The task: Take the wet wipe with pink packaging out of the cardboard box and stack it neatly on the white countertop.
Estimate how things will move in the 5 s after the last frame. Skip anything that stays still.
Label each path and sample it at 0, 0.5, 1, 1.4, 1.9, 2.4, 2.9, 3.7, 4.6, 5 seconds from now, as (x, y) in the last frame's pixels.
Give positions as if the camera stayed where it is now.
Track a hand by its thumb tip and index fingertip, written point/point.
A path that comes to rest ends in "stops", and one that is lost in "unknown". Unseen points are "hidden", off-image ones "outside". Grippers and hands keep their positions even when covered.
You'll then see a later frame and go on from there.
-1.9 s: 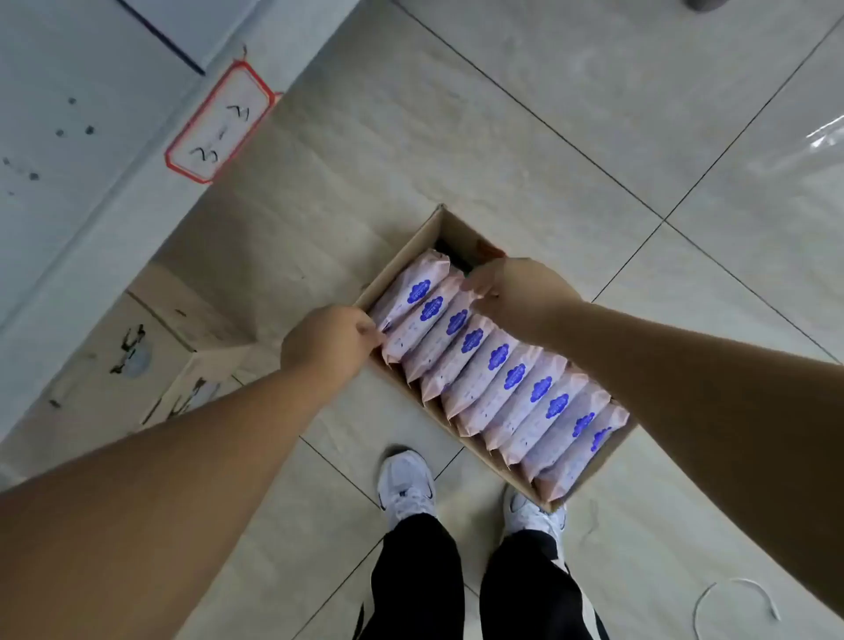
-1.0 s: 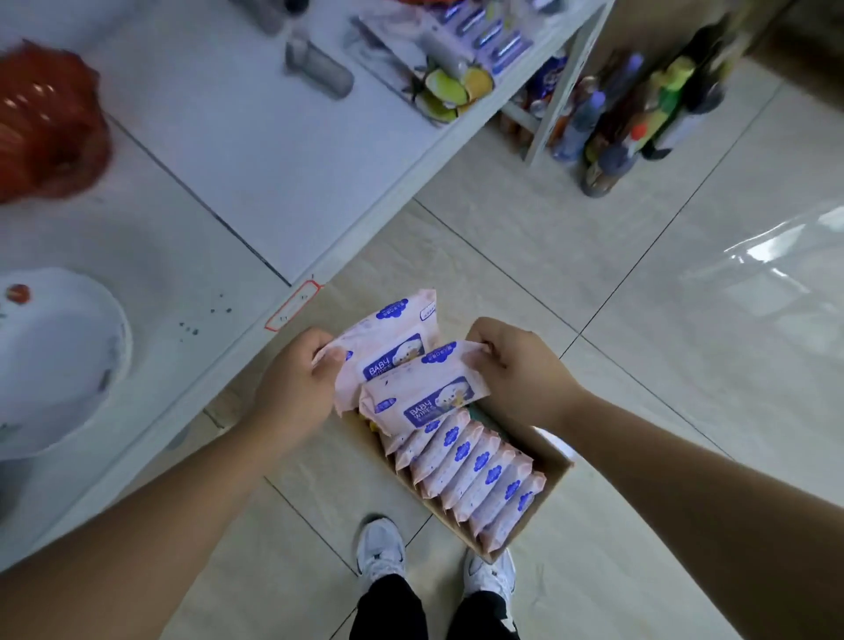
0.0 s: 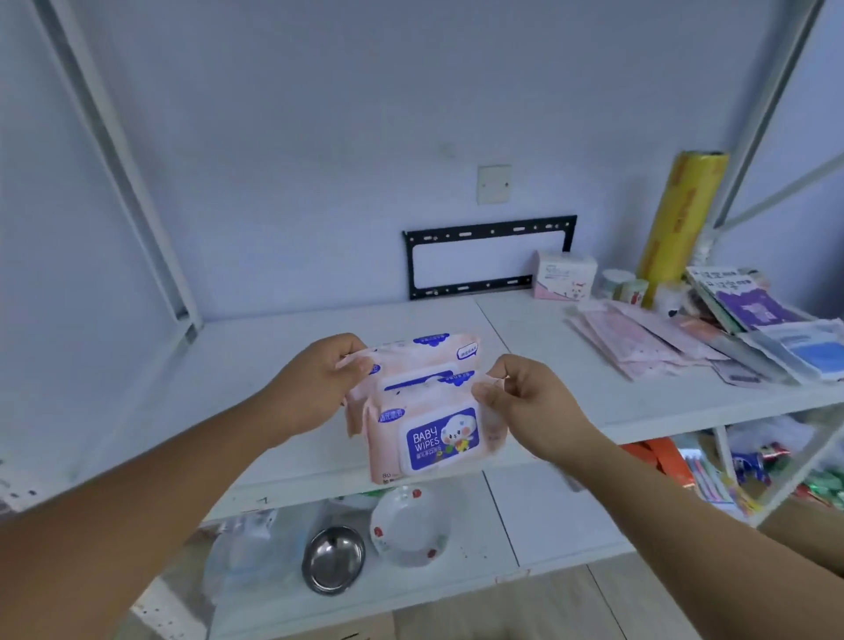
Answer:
pink baby wipes pack: (415, 362) (290, 347) (259, 320) (256, 305) (256, 289) stops
pink baby wipes pack: (433, 430) (293, 396) (266, 353) (255, 334) (251, 310) stops
left hand: (367, 360)/(364, 377) (243, 350)/(238, 361) (230, 323)/(228, 326) (225, 306)/(226, 310) (231, 288)/(228, 288) (221, 285)/(213, 295) (243, 310)/(236, 312) (405, 458)/(404, 457) outside outside
right hand: (482, 385)/(499, 402) (333, 360)/(341, 371) (295, 324)/(299, 328) (285, 311)/(289, 317) (280, 293)/(281, 296) (274, 292)/(281, 296) (292, 297)/(302, 297) (444, 450)/(452, 459) outside outside

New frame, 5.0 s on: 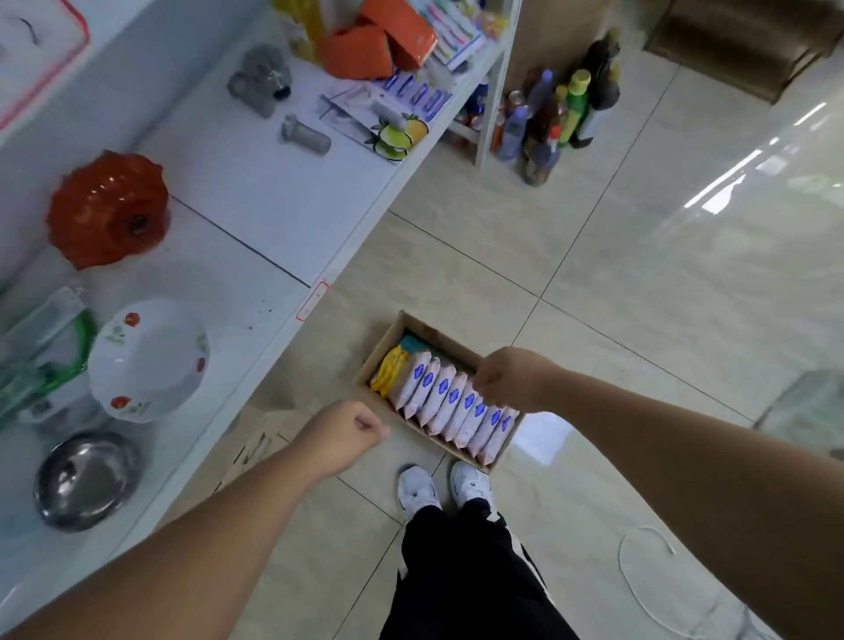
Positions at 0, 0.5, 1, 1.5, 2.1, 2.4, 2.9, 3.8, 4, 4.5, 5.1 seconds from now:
pink baby wipes pack: (410, 379) (410, 379) (408, 376) (392, 364) (388, 306) (359, 192) hidden hidden outside outside outside
pink baby wipes pack: (422, 388) (422, 388) (416, 386) (409, 388) (407, 348) (383, 266) hidden hidden hidden hidden outside
left hand: (390, 432)/(381, 432) (406, 404)/(395, 402) (402, 395)/(388, 394) (370, 373)/(370, 375) (349, 305)/(348, 316) (292, 176)/(295, 196) unknown
right hand: (492, 388)/(482, 397) (448, 375)/(438, 366) (428, 362)/(422, 357) (416, 370)/(426, 373) (425, 323)/(433, 330) (419, 232)/(425, 243) unknown

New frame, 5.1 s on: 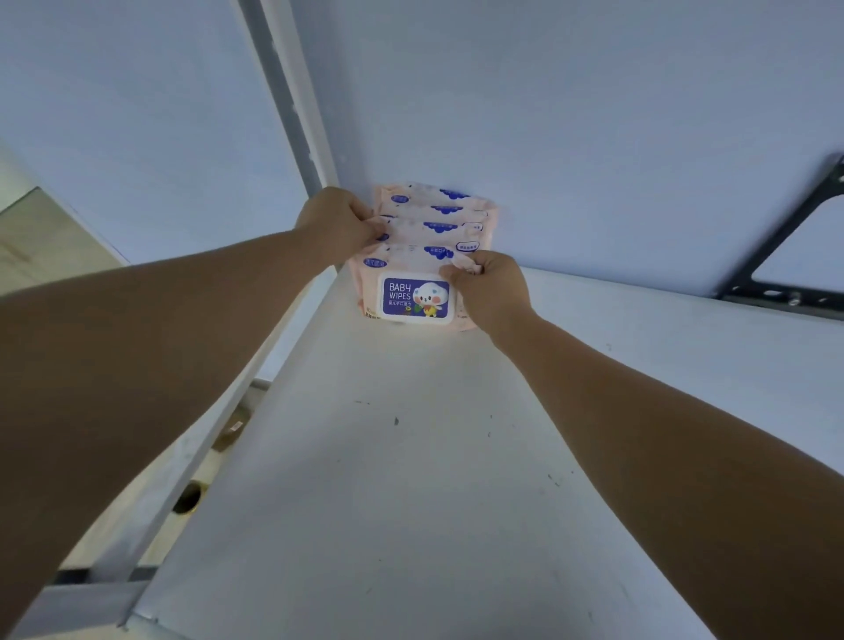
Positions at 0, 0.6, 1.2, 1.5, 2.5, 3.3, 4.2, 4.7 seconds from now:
pink baby wipes pack: (415, 288) (418, 262) stops
left hand: (388, 221)/(373, 230) (424, 296)/(415, 296) outside/(757, 622) outside outside outside outside outside
right hand: (444, 266)/(446, 268) (510, 311)/(538, 303) outside unknown

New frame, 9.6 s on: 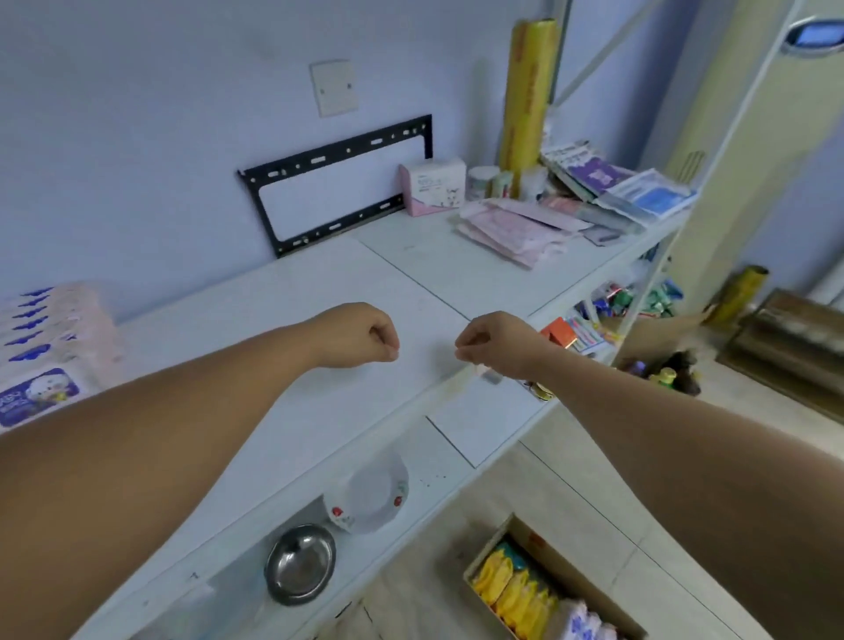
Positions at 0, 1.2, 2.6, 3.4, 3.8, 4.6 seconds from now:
pink baby wipes pack: (564, 620) (564, 620) (539, 604) (553, 553) (603, 439) (421, 268)
pink baby wipes pack: (580, 627) (580, 627) (556, 633) (581, 594) (641, 486) (501, 318)
left hand: (397, 354)/(396, 352) (573, 604)/(571, 605) (537, 633)/(518, 621) (532, 543)/(528, 548) (573, 421)/(567, 425) (371, 255)/(366, 267)
right hand: (460, 354)/(462, 353) (648, 615)/(645, 611) (563, 632)/(570, 602) (588, 594)/(590, 590) (652, 490)/(645, 483) (509, 319)/(489, 306)

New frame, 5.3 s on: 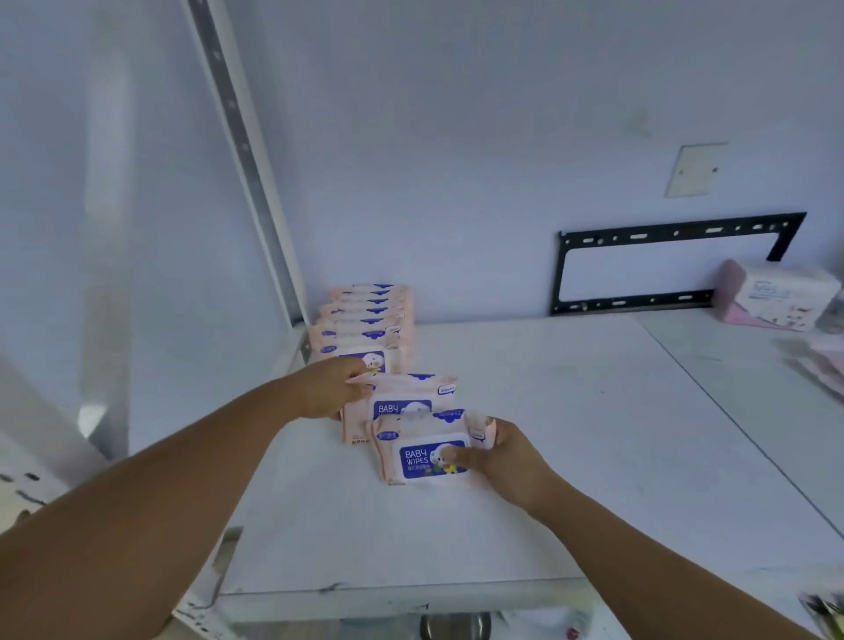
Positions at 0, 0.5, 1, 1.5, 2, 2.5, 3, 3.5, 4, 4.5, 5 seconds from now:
pink baby wipes pack: (400, 399) (366, 351) (358, 342) (362, 352) (362, 352) hidden hidden hidden hidden hidden hidden
pink baby wipes pack: (433, 449) (362, 384) (357, 370) (365, 374) (366, 396) hidden hidden hidden hidden hidden hidden
left hand: (371, 389)/(369, 391) (334, 355)/(333, 359) (353, 387)/(323, 338) (365, 383)/(343, 341) (613, 433)/(598, 421) outside outside outside outside outside outside
right hand: (445, 452)/(438, 431) (378, 396)/(388, 389) (365, 381)/(380, 375) (414, 399)/(442, 377) (644, 468)/(655, 460) outside outside outside outside outside outside

